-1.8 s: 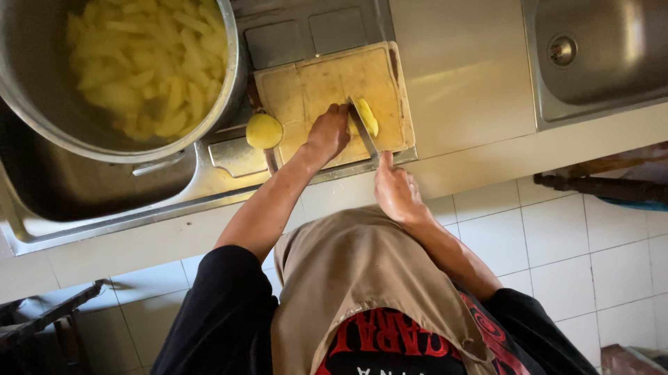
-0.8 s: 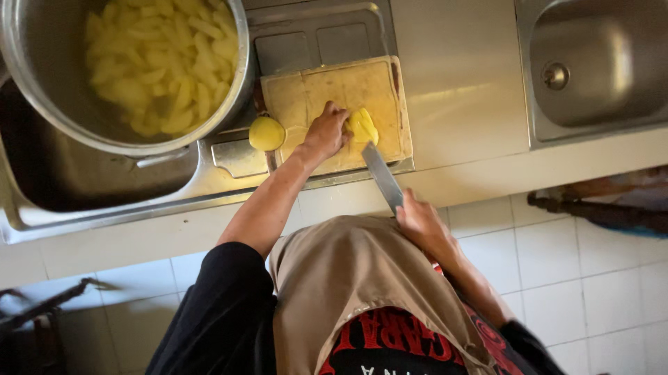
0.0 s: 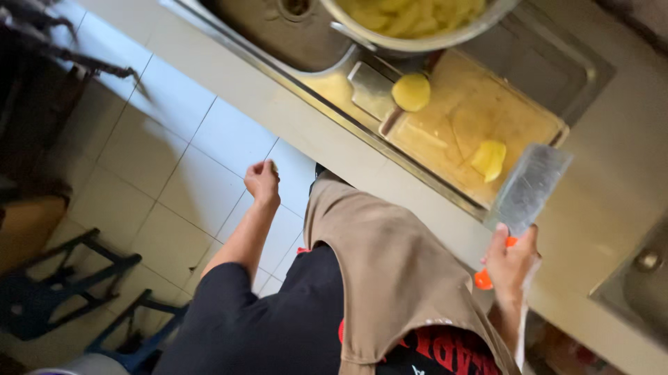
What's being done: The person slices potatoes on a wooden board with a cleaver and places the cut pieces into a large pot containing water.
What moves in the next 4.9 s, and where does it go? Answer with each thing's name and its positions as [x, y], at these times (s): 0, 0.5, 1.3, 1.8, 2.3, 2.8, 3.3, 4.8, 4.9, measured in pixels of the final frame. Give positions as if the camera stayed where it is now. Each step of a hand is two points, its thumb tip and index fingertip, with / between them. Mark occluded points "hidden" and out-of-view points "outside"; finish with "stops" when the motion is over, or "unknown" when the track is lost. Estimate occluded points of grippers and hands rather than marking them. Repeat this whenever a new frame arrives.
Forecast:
cleaver with orange handle: [521, 208] [541, 233] [514, 253] [511, 223] [500, 226] [495, 226] [495, 204] [473, 189] [473, 187]
sliced peeled potato piece: [488, 159] [488, 159] [494, 160] [456, 100] [401, 13] stops
round peeled potato half: [411, 92] [411, 92] [411, 92] [411, 92] [411, 92] [418, 106] [457, 160] [456, 167] [456, 167]
left hand: [273, 155]/[272, 158] [285, 115]/[264, 107] [486, 167]/[509, 167] outside [456, 123]/[446, 102] [433, 135]/[442, 89] [470, 183]/[485, 145] [465, 189]/[482, 156] [466, 189]/[482, 156]
right hand: [501, 228]/[513, 223] [517, 246]/[529, 239] [500, 263]/[500, 259] [501, 237]/[502, 237] [490, 242]/[494, 242] [483, 243]/[490, 249] [487, 233]/[496, 231] [471, 232]/[483, 223] [471, 231]/[485, 221]

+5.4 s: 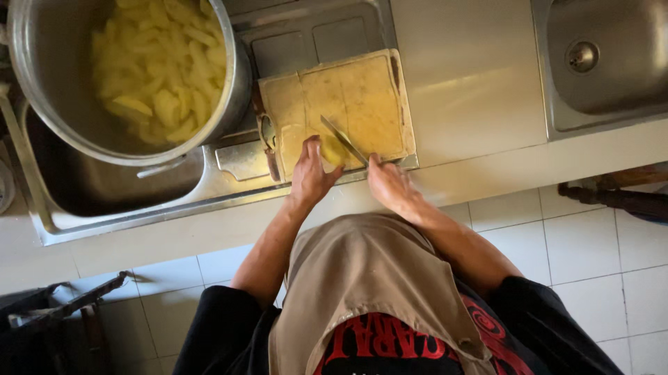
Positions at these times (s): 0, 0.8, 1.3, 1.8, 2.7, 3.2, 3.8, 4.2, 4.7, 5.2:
cleaver with orange handle: [352, 148] [354, 157] [362, 159] [381, 163] [376, 129] [378, 157] [375, 164] [369, 149] [363, 149] [363, 146]
round peeled potato half: [332, 149] [334, 149] [303, 143] [303, 143] [303, 143] [303, 143] [335, 130] [346, 137] stops
thin round potato slice: hidden hidden [351, 147] [361, 149] [237, 270] hidden hidden hidden hidden hidden
left hand: [342, 166]/[319, 139] [343, 165]/[323, 139] [322, 167]/[283, 139] [352, 167]/[359, 144] [236, 267]/[228, 268] [267, 186]/[238, 171] [344, 142]/[321, 115] [349, 135]/[330, 124] stops
right hand: [372, 172]/[375, 159] [379, 183]/[378, 164] [376, 182]/[384, 168] [383, 185]/[390, 168] [388, 154]/[395, 145] [382, 176]/[386, 172] [386, 184]/[386, 144] [384, 179]/[379, 138] [383, 187]/[374, 146] [383, 189]/[374, 148]

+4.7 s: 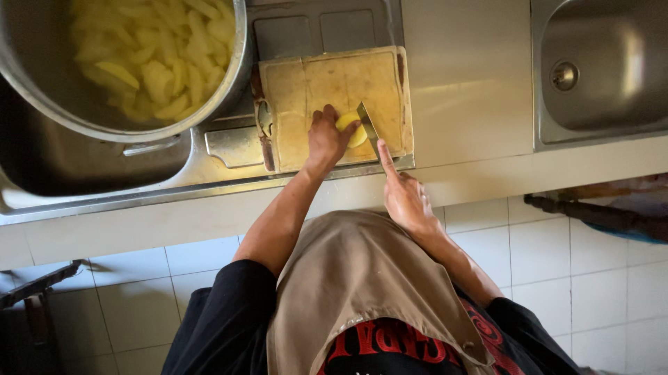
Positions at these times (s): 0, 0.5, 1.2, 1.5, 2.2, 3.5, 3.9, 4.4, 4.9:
cleaver with orange handle: [375, 142] [373, 139] [370, 140] [368, 140] [371, 145] [365, 141] [366, 140] [360, 141] [358, 145]
left hand: [357, 123]/[336, 116] [357, 123]/[336, 116] [352, 125]/[335, 120] [352, 125]/[335, 122] [350, 129]/[336, 123] [348, 126]/[336, 126] [342, 127]/[335, 123] stops
right hand: [390, 183]/[388, 139] [388, 185]/[386, 142] [388, 181]/[385, 138] [384, 185]/[381, 143] [385, 174]/[384, 136] [381, 177]/[374, 141] [382, 177]/[380, 136] [379, 182]/[373, 143] [378, 181]/[369, 141]

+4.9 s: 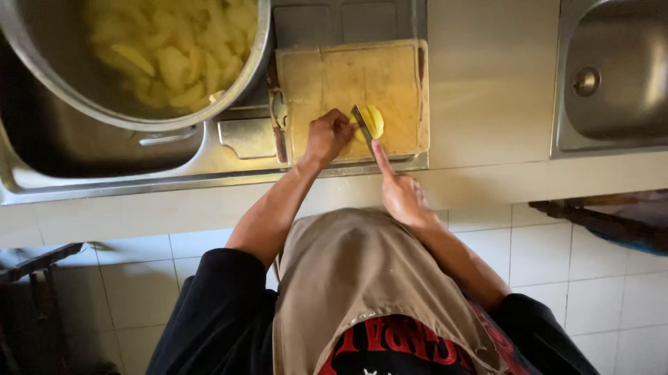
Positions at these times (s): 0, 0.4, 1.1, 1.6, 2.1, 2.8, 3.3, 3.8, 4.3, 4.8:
cleaver with orange handle: [371, 140] [419, 150] [402, 163] [397, 153] [417, 161] [423, 157] [412, 158] [411, 159] [423, 166] [416, 161]
round peeled potato half: [366, 123] [365, 115] [366, 118] [249, 55] [132, 7] hidden hidden hidden hidden hidden
large peeled potato: hidden hidden hidden hidden hidden hidden hidden [188, 77] [141, 15] [328, 76]
left hand: [356, 122]/[346, 120] [350, 126]/[348, 98] [362, 140]/[368, 100] [244, 68]/[247, 36] [141, 5]/outside [122, 39]/[108, 29] [152, 55]/[148, 48] [190, 59]/[182, 34] [116, 1]/outside [334, 98]/[307, 50]
right hand: [389, 177]/[382, 135] [418, 168]/[441, 125] [402, 183]/[418, 143] [397, 176]/[413, 133] [415, 179]/[437, 139] [418, 177]/[446, 137] [409, 178]/[434, 140] [409, 181]/[433, 142] [419, 187]/[445, 148] [416, 187]/[421, 182]

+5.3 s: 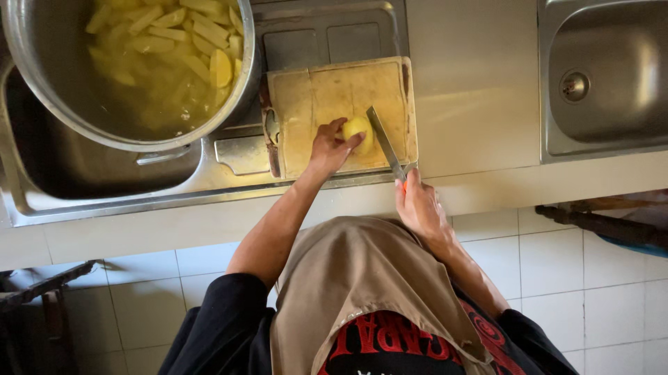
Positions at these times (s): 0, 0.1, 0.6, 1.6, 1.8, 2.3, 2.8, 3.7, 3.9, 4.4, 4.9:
cleaver with orange handle: [391, 155] [391, 153] [394, 155] [391, 156] [391, 156] [384, 148] [367, 134] [366, 136] [365, 134] [358, 133] [352, 130]
large peeled potato: [357, 133] [357, 133] [360, 133] [359, 134] [360, 133] [359, 132] [359, 127] [358, 130] [357, 124] [346, 121] [344, 128]
left hand: [362, 136]/[346, 120] [362, 134]/[346, 120] [366, 132]/[342, 129] [365, 132]/[346, 129] [365, 132]/[346, 129] [365, 132]/[346, 127] [364, 132]/[347, 127] [366, 154]/[349, 111] [365, 149]/[346, 111] [353, 123]/[342, 122] [341, 114]/[351, 135]
right hand: [398, 181]/[409, 181] [399, 180]/[410, 180] [404, 182]/[415, 185] [402, 182]/[415, 187] [402, 182]/[414, 186] [395, 173]/[408, 176] [378, 165]/[386, 163] [376, 162]/[384, 161] [378, 160]/[382, 153] [369, 156]/[377, 153] [366, 158]/[372, 154]

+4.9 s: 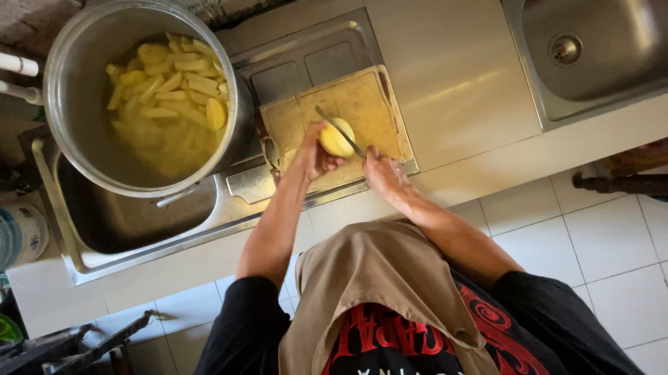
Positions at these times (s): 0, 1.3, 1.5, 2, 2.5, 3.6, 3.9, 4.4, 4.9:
cleaver with orange handle: [348, 139] [363, 154] [365, 152] [366, 155] [375, 165] [376, 132] stops
large peeled potato: [337, 138] [355, 146] [353, 152] [353, 155] [344, 135] [357, 126] stops
left hand: [331, 125]/[346, 143] [362, 172]/[358, 131] [364, 171]/[357, 138] [351, 166]/[353, 145] [342, 144]/[351, 125] [357, 140]/[345, 121] [358, 141]/[347, 119] [358, 143]/[353, 114] [358, 142]/[351, 115]
right hand: [365, 162]/[371, 158] [373, 178]/[377, 153] [373, 176]/[375, 152] [375, 180]/[375, 153] [387, 189]/[389, 163] [391, 151]/[400, 148] stops

